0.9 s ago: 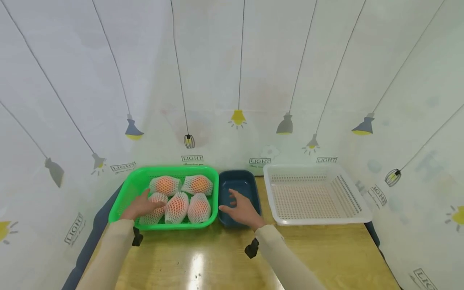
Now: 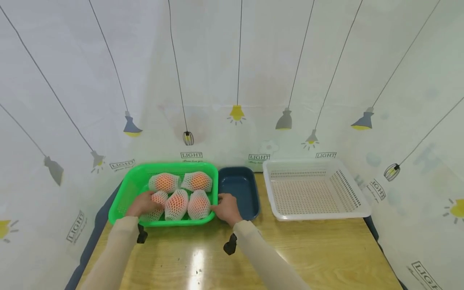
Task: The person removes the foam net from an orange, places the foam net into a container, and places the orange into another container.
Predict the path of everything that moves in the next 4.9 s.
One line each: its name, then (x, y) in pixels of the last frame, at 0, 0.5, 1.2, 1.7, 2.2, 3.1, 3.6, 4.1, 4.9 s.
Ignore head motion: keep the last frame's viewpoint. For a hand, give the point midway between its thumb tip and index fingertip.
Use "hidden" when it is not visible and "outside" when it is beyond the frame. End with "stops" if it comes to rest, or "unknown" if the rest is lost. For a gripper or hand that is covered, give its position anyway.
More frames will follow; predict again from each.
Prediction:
orange: (156, 203) (156, 202) (164, 184) (178, 182) (199, 197) (239, 229) (239, 242) (239, 246) (239, 249)
white foam net: (155, 205) (155, 204) (164, 184) (179, 182) (199, 198) (238, 231) (238, 243) (239, 248) (239, 247)
left hand: (163, 197) (162, 195) (168, 180) (183, 177) (201, 189) (236, 219) (239, 232) stops
right hand: (214, 199) (214, 199) (216, 197) (224, 191) (229, 195) (244, 219) (239, 233) (240, 236) (242, 233)

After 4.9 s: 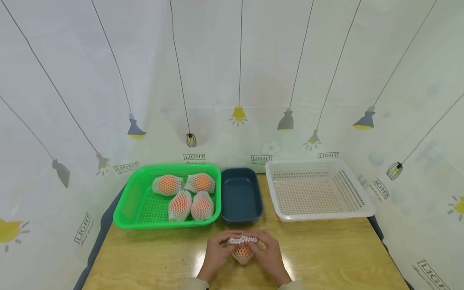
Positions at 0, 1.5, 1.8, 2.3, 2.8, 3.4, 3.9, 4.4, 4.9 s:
white foam net: (243, 247) (242, 247) (242, 244) (242, 248) (241, 247) (241, 246) (241, 244) (235, 233) (229, 207)
left hand: (242, 234) (239, 235) (242, 235) (240, 238) (237, 238) (234, 237) (234, 234) (230, 223) (226, 201)
right hand: (245, 233) (245, 235) (243, 236) (246, 237) (246, 234) (243, 244) (243, 243) (247, 243) (249, 243)

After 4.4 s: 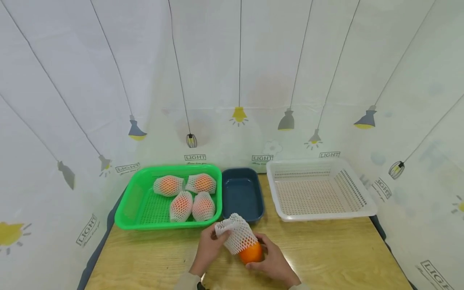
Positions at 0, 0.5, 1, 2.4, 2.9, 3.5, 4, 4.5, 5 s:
orange: (251, 251) (252, 249) (252, 248) (252, 249) (252, 249) (252, 248) (252, 247) (263, 232) (284, 211)
white foam net: (236, 233) (230, 207) (233, 176) (245, 173) (245, 176) (248, 186) (244, 189) stops
left hand: (231, 224) (227, 201) (232, 169) (243, 168) (245, 171) (252, 186) (251, 179) (257, 176) (262, 190)
right hand: (248, 243) (250, 243) (250, 242) (250, 242) (250, 242) (249, 241) (250, 239) (261, 225) (280, 205)

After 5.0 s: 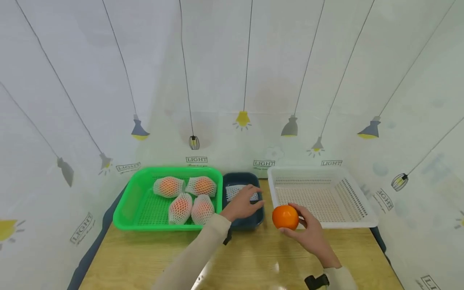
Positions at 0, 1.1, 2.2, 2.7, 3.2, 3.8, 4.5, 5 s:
orange: (285, 217) (298, 178) (284, 185) stops
left hand: (263, 195) (283, 222) (283, 221) (283, 221) (283, 221) (284, 221) (265, 205) (241, 190)
right hand: (281, 212) (294, 176) (281, 184) (279, 182) (279, 179) (283, 180) (281, 195) (278, 214)

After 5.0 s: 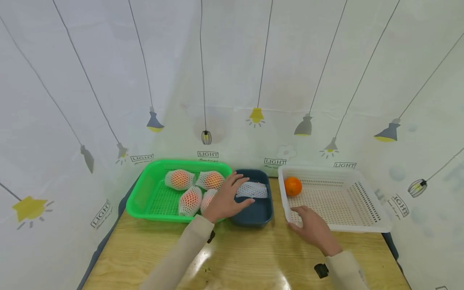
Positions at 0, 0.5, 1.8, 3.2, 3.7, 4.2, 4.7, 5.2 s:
orange: (180, 180) (180, 180) (181, 179) (193, 167) (211, 175) (231, 192) (245, 212) (252, 230)
white foam net: (180, 180) (180, 180) (185, 179) (195, 167) (210, 176) (230, 194) (244, 213) (252, 232)
left hand: (251, 187) (225, 172) (191, 177) (198, 166) (213, 172) (231, 187) (243, 205) (251, 221)
right hand: (287, 213) (287, 217) (288, 217) (288, 217) (288, 216) (288, 217) (288, 214) (266, 223)

